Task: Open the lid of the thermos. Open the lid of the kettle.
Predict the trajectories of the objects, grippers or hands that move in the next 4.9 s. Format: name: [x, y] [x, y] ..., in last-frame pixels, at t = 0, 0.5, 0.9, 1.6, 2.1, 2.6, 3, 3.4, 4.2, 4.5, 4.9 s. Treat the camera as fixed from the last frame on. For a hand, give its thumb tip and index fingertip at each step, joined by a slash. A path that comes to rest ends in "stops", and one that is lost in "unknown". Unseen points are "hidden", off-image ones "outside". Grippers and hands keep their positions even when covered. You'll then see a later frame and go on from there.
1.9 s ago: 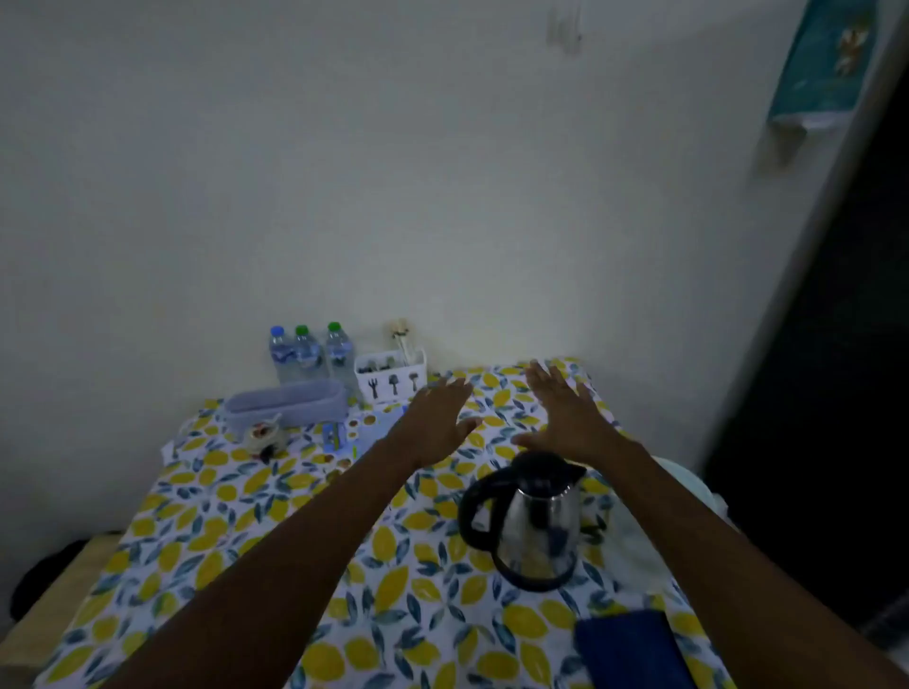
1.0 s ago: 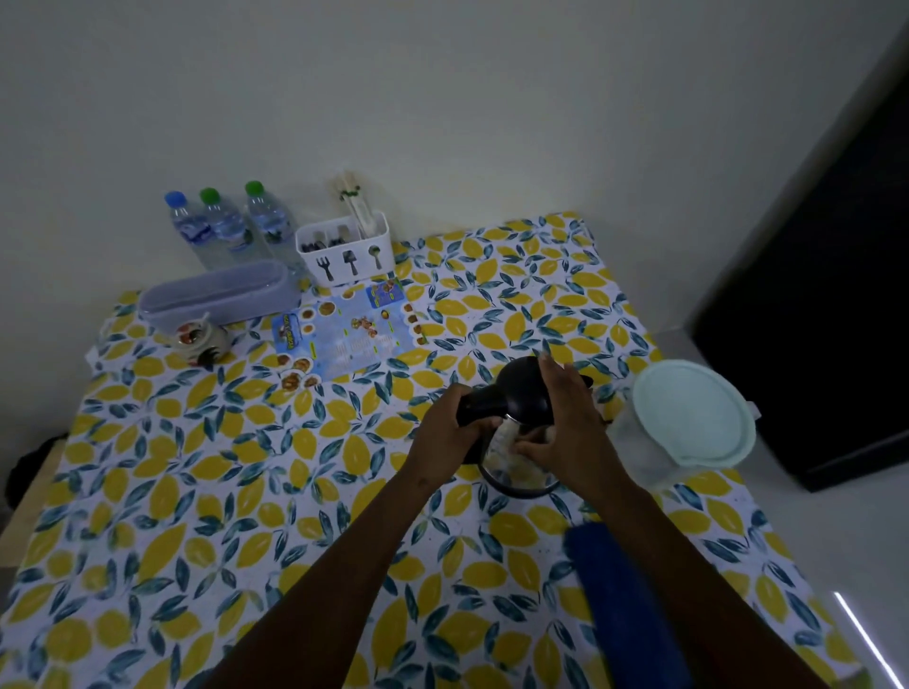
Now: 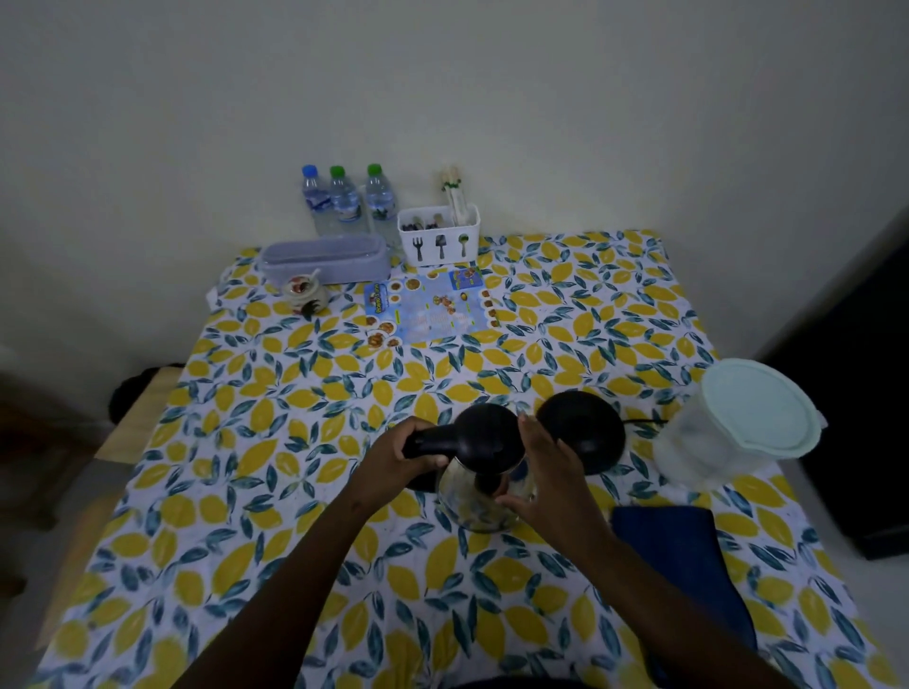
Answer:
clear plastic pitcher with mint lid: [736, 426] [736, 426] [736, 426] [736, 426] [736, 426] [736, 426] [733, 429] [716, 422] [665, 433] [605, 415] [578, 403]
left hand: [449, 456]/[440, 441] [507, 441]/[471, 399] [489, 426]/[471, 395] [363, 437]/[359, 416] [533, 474]/[533, 434] [737, 466]/[735, 425] [811, 461]/[781, 390] [788, 456]/[780, 395] [722, 458]/[710, 391] [646, 437]/[623, 371] [609, 427]/[562, 363]
right hand: [491, 499]/[521, 414] [500, 507]/[530, 430] [497, 503]/[528, 425] [498, 504]/[529, 430] [587, 532]/[623, 484] [797, 532]/[818, 514] [828, 416]/[815, 412] [785, 398]/[779, 406] [724, 377]/[741, 398] [646, 349]/[666, 365] [578, 332]/[607, 341]

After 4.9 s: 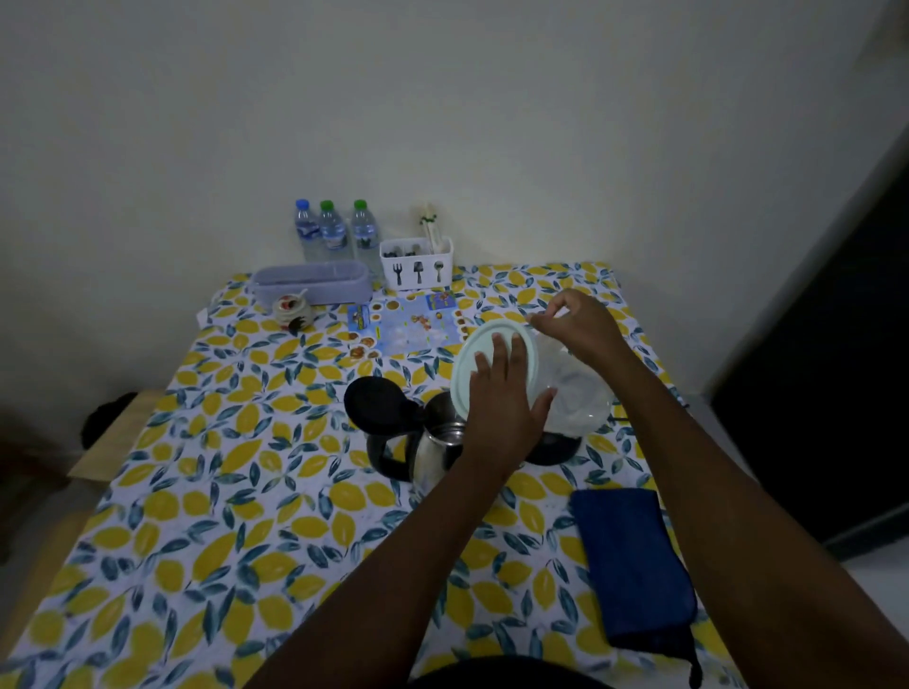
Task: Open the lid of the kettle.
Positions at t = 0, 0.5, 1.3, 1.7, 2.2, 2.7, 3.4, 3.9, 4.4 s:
clear plastic pitcher with mint lid: [531, 381] [531, 375] [534, 371] [534, 370] [535, 370] [547, 399] [654, 410] [670, 401] [673, 407]
left hand: [552, 390]/[514, 340] [548, 381]/[503, 337] [548, 377]/[501, 334] [548, 375]/[500, 332] [548, 378]/[501, 333] [582, 408]/[560, 355] [678, 437]/[694, 386] [702, 423]/[711, 383] [703, 426]/[703, 400]
right hand: [526, 314]/[550, 323] [520, 315]/[541, 317] [518, 312]/[538, 309] [518, 312]/[537, 308] [520, 311]/[539, 309] [579, 341]/[596, 354] [705, 380]/[712, 393] [718, 383]/[713, 390] [736, 397]/[738, 387]

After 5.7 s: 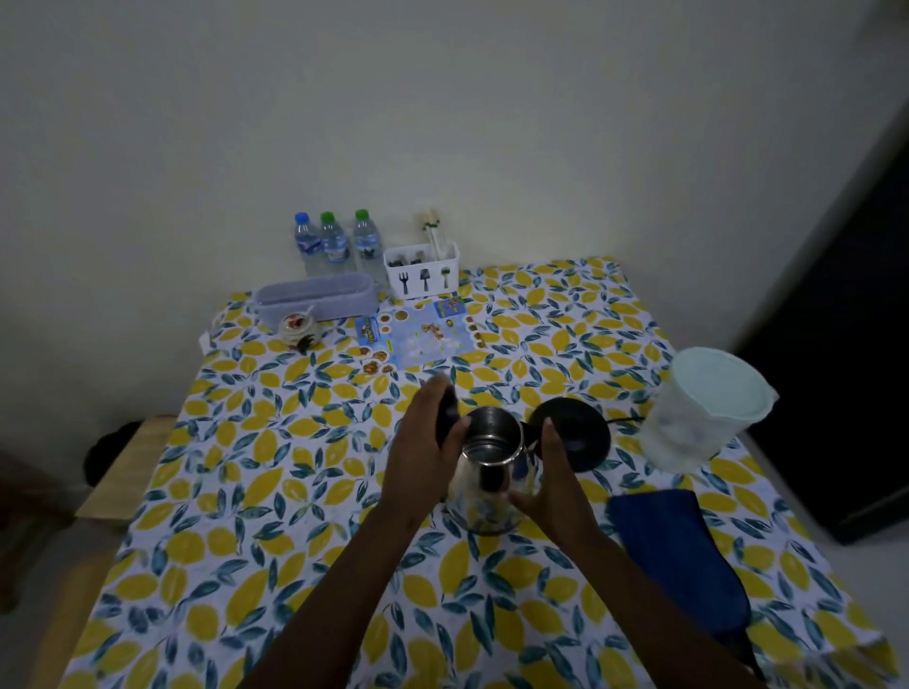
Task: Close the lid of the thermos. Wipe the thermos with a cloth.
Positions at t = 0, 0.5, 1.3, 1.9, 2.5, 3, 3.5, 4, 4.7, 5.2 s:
dark blue cloth: [680, 561] [680, 561] [679, 568] [647, 542] [509, 437] [498, 437] [487, 437] [530, 446] [526, 444] [527, 490]
left hand: [471, 417]/[451, 376] [530, 450]/[513, 403] [610, 504]/[607, 475] [601, 498]/[596, 472] [505, 456]/[475, 420] [498, 459]/[473, 427] [465, 455]/[448, 434] [495, 455]/[471, 417] [494, 452]/[466, 404] [492, 453]/[466, 405]
right hand: [501, 493]/[543, 422] [518, 495]/[545, 427] [632, 554]/[658, 505] [646, 543]/[638, 511] [504, 414]/[487, 393] [506, 435]/[486, 409] [486, 446]/[463, 432] [529, 414]/[510, 404] [529, 428]/[513, 422] [538, 469]/[531, 458]

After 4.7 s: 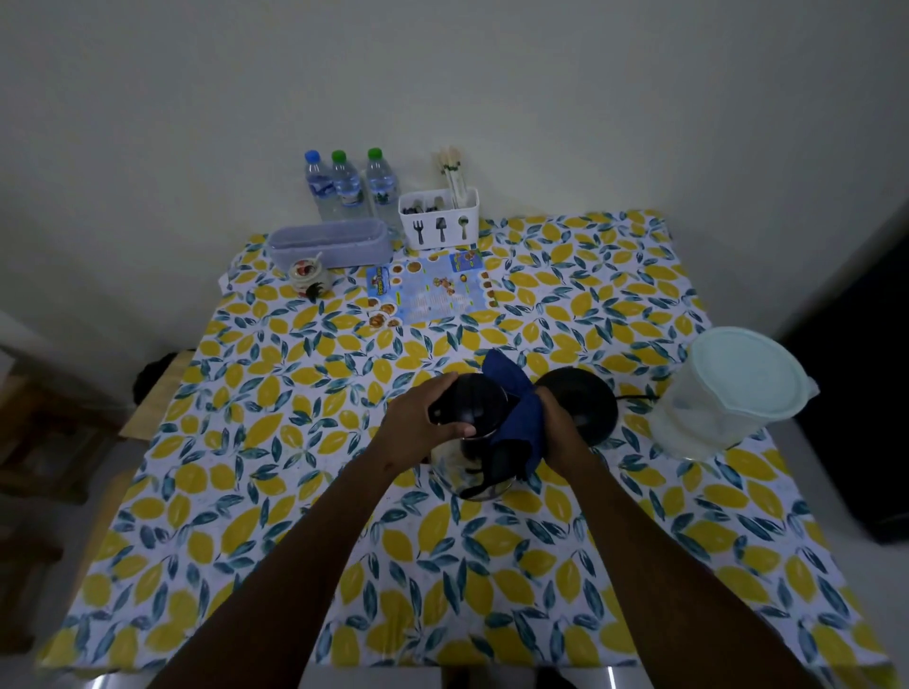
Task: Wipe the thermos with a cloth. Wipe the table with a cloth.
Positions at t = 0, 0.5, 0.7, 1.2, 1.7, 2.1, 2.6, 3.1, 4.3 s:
steel electric kettle with black lid and handle: [473, 438] [469, 438] [466, 436] [470, 437] [468, 433] [467, 439] [439, 377] [430, 376] [431, 375]
dark blue cloth: [516, 416] [512, 464] [495, 469] [473, 488] [485, 467] [515, 496] [538, 487] [526, 482] [465, 495]
left hand: [471, 425]/[450, 371] [469, 426]/[451, 372] [465, 424]/[451, 373] [459, 420]/[453, 373] [460, 422]/[454, 375] [441, 424]/[423, 412] [407, 374]/[395, 371] [391, 430]/[360, 403] [400, 535]/[358, 483]
right hand: [518, 401]/[505, 392] [524, 444]/[521, 431] [490, 454]/[525, 428] [433, 484]/[514, 478] [459, 480]/[524, 443] [497, 497]/[500, 469] [513, 512]/[541, 460] [487, 475]/[519, 447] [445, 513]/[445, 479]

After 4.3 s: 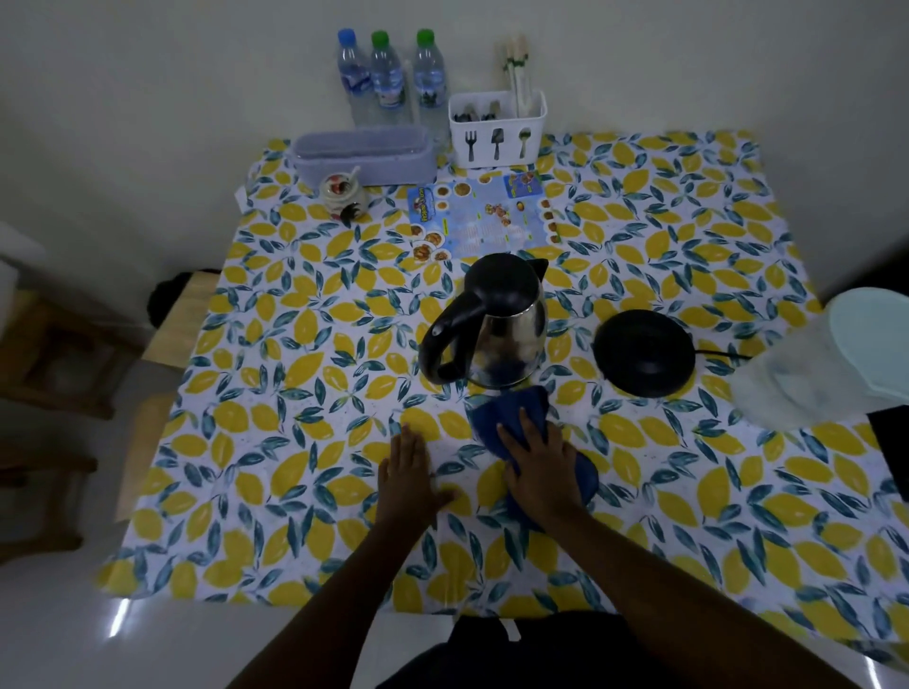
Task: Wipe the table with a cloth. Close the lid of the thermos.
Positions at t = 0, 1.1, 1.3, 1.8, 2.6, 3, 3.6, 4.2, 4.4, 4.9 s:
dark blue cloth: [528, 452] [600, 443] [552, 450] [464, 466] [673, 538] [831, 565] [840, 518] stops
left hand: [460, 488]/[413, 432] [448, 505]/[399, 440] [447, 504]/[389, 445] [443, 509]/[392, 445] [543, 523]/[517, 465] [633, 536]/[615, 472] [625, 520]/[606, 468] [487, 352]/[465, 315] [477, 337]/[449, 303] [475, 324]/[469, 324]
right hand: [507, 469]/[505, 433] [580, 438]/[585, 404] [530, 448]/[530, 415] [459, 478]/[443, 446] [646, 524]/[648, 490] [727, 540]/[760, 496] [689, 531]/[698, 490] [550, 370]/[561, 300] [515, 333]/[517, 260] [512, 338]/[510, 263]

